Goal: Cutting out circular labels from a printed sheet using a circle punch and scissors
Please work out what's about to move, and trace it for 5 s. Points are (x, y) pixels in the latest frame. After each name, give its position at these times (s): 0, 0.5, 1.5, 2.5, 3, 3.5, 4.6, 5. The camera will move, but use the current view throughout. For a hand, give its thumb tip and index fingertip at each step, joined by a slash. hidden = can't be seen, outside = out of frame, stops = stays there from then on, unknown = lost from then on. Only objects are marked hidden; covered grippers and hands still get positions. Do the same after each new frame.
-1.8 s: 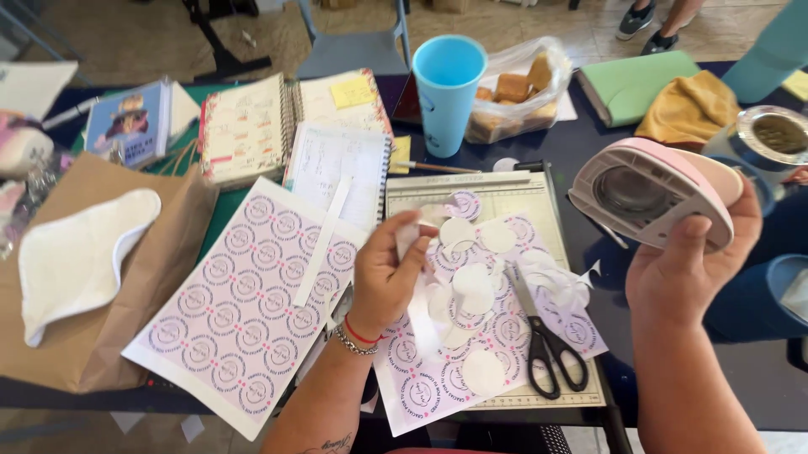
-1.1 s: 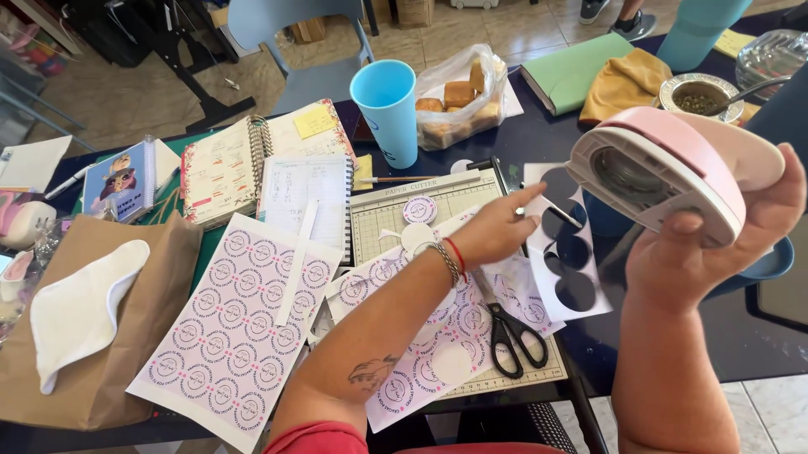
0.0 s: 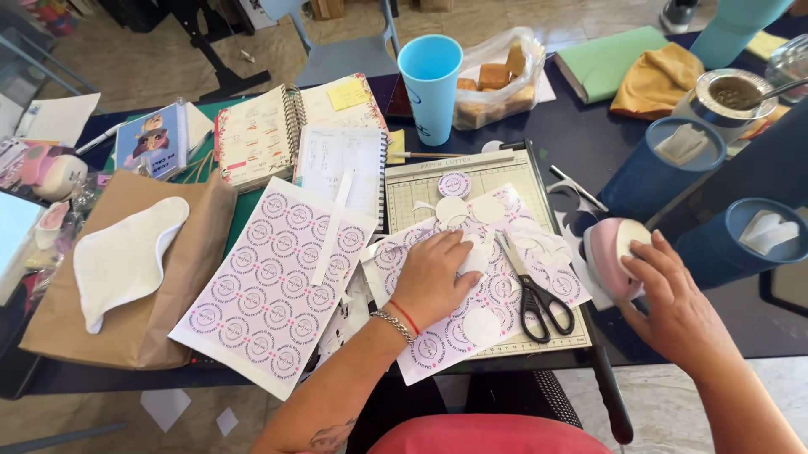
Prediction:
black-handled scissors: (532, 290) (527, 283) (544, 279) (549, 247) (545, 293) hidden (550, 208) (542, 225)
round printed label: (472, 256) (467, 252) (454, 244) (468, 207) hidden hidden (478, 185) (509, 194)
left hand: (482, 275)/(473, 249) (458, 257)/(468, 253) (445, 249)/(445, 230) (481, 209)/(479, 184) outside/(582, 453) (383, 293)/(408, 297) (486, 185)/(472, 151) (508, 192)/(503, 167)
right hand: (620, 302)/(628, 260) (534, 319)/(533, 297) (557, 312)/(562, 286) (539, 280)/(536, 249) (524, 312)/(535, 278) (555, 233)/(541, 232) (548, 253)/(536, 192) (534, 265)/(526, 225)

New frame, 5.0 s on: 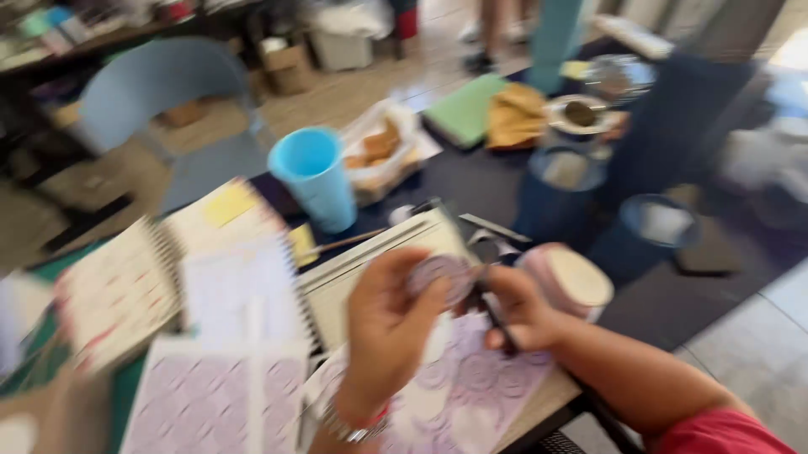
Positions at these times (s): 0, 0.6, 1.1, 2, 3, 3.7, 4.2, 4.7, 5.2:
black-handled scissors: (484, 294) (475, 286) (474, 286) (472, 282) stops
round printed label: (441, 279) (441, 271) (441, 271) (439, 270) (433, 272) (428, 265) stops
left hand: (441, 283)/(425, 258) (444, 272)/(429, 246) (441, 273)/(428, 250) (441, 273)/(429, 249) (434, 272)/(424, 249) (429, 264)/(412, 247) (436, 265)/(421, 253) stops
right hand: (496, 346)/(467, 299) (476, 341)/(459, 307) (470, 333)/(459, 299) (466, 329)/(460, 298) (465, 331)/(455, 289) (473, 339)/(452, 286) (469, 329)/(458, 290) stops

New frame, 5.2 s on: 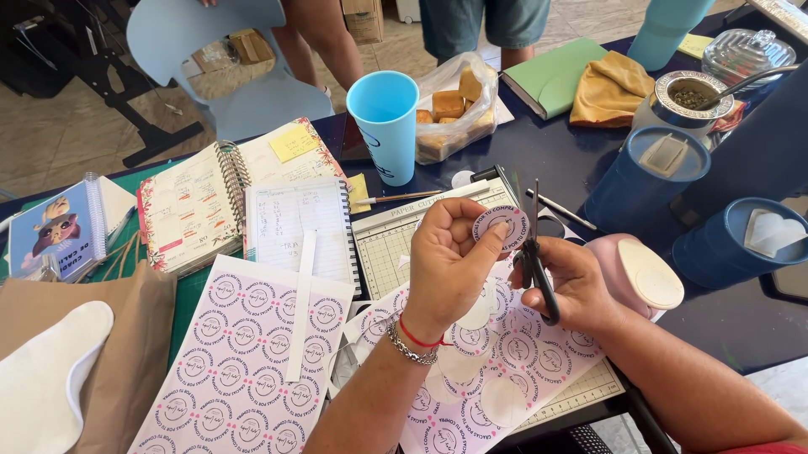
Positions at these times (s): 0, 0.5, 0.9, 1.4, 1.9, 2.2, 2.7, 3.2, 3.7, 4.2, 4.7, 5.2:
round printed label: (501, 228) (504, 230) (502, 230) (498, 230) (495, 227) (493, 227) (491, 226) (482, 227) (491, 225) stops
left hand: (502, 227)/(486, 213) (503, 229)/(487, 215) (503, 229)/(487, 216) (500, 227)/(486, 214) (497, 224)/(484, 209) (495, 223)/(484, 206) (492, 224)/(481, 204) (486, 223)/(472, 206) (491, 222)/(483, 203) (495, 226)/(488, 206) stops

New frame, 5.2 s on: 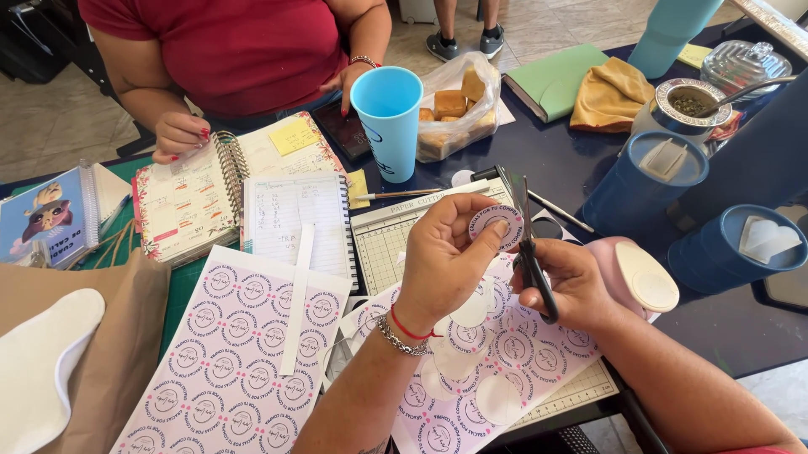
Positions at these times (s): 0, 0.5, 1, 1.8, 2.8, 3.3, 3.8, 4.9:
black-handled scissors: (526, 250) (527, 249) (525, 250) (522, 255) (522, 257) (520, 261) (524, 241) (566, 214)
round printed label: (496, 227) (497, 228) (493, 228) (473, 227) (392, 236) hidden hidden hidden
round printed label: hidden hidden hidden hidden (436, 254) (440, 264) (459, 251) (504, 244)
left hand: (499, 223)/(494, 202) (500, 223)/(494, 206) (495, 225)/(491, 205) (478, 226)/(484, 196) (387, 228)/(390, 211) (433, 268)/(422, 267) (449, 252)/(450, 243) (488, 255)/(498, 227)
right hand: (518, 299)/(510, 256) (515, 295)/(512, 261) (516, 296)/(510, 254) (518, 308)/(505, 259) (522, 311)/(506, 252) (516, 313)/(502, 256) (503, 274)/(509, 242) (529, 253)/(533, 221)

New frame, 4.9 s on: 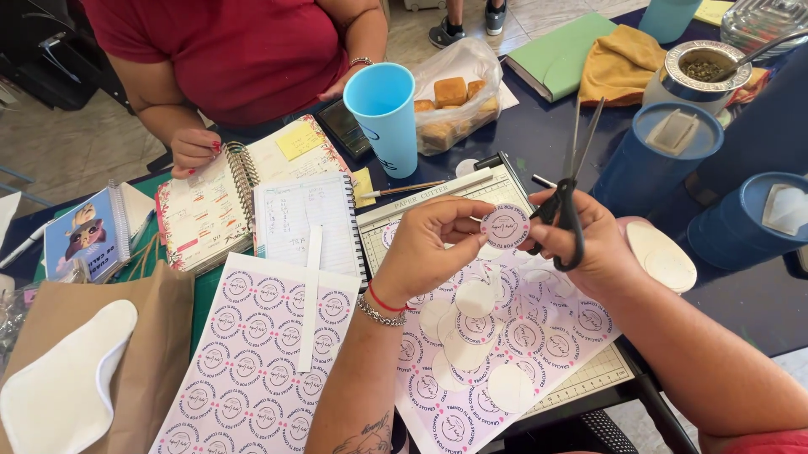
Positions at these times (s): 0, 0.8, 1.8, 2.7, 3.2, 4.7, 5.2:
black-handled scissors: (566, 192) (561, 194) (556, 195) (535, 205) (544, 203) (518, 236) (541, 219)
round printed label: (505, 227) (402, 237) hidden hidden hidden (396, 235) (396, 235)
round printed label: (488, 239) (488, 239) (502, 235) (487, 245) (468, 229) (471, 243) (498, 243)
left hand: (485, 239)/(493, 210) (396, 230)/(402, 214) (508, 257)/(494, 222) (481, 247)/(471, 211) (451, 231)/(446, 202) (461, 239)/(466, 227) (488, 265)/(504, 251)
right hand: (530, 234)/(533, 202) (521, 232)/(531, 198) (519, 230)/(531, 196) (511, 245)/(517, 212) (515, 245)/(522, 209) (521, 282)/(500, 238) (516, 271)/(512, 224)

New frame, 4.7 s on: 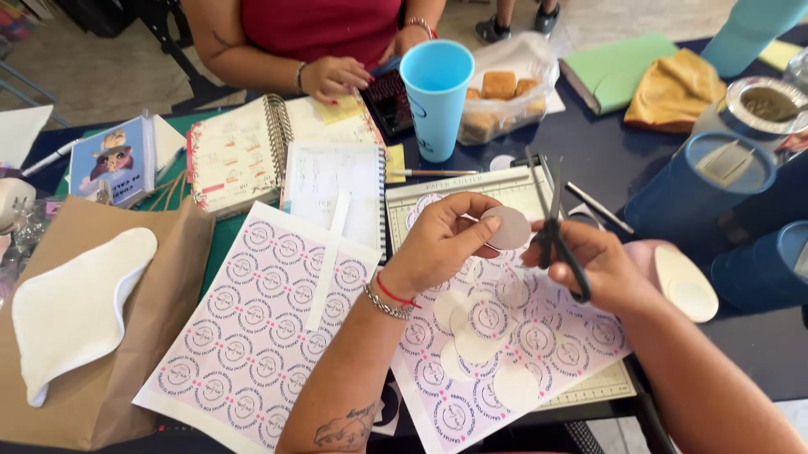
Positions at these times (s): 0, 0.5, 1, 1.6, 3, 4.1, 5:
black-handled scissors: (553, 231) (580, 219) (563, 227) (546, 239) (542, 243) (540, 244) (536, 246)
round printed label: (505, 228) (534, 236) (527, 231) (520, 227) (513, 230) stops
left hand: (500, 221)/(506, 211) (521, 251)/(543, 239) (524, 239)/(532, 212) (517, 235)/(521, 204) (522, 235)/(519, 211) (518, 238)/(517, 215) (513, 239)/(514, 216)
right hand: (549, 275)/(532, 230) (543, 265)/(547, 219) (539, 274)/(539, 231) (539, 282)/(528, 241) (530, 285)/(526, 248) (533, 286)/(530, 250) (534, 291)/(530, 254)

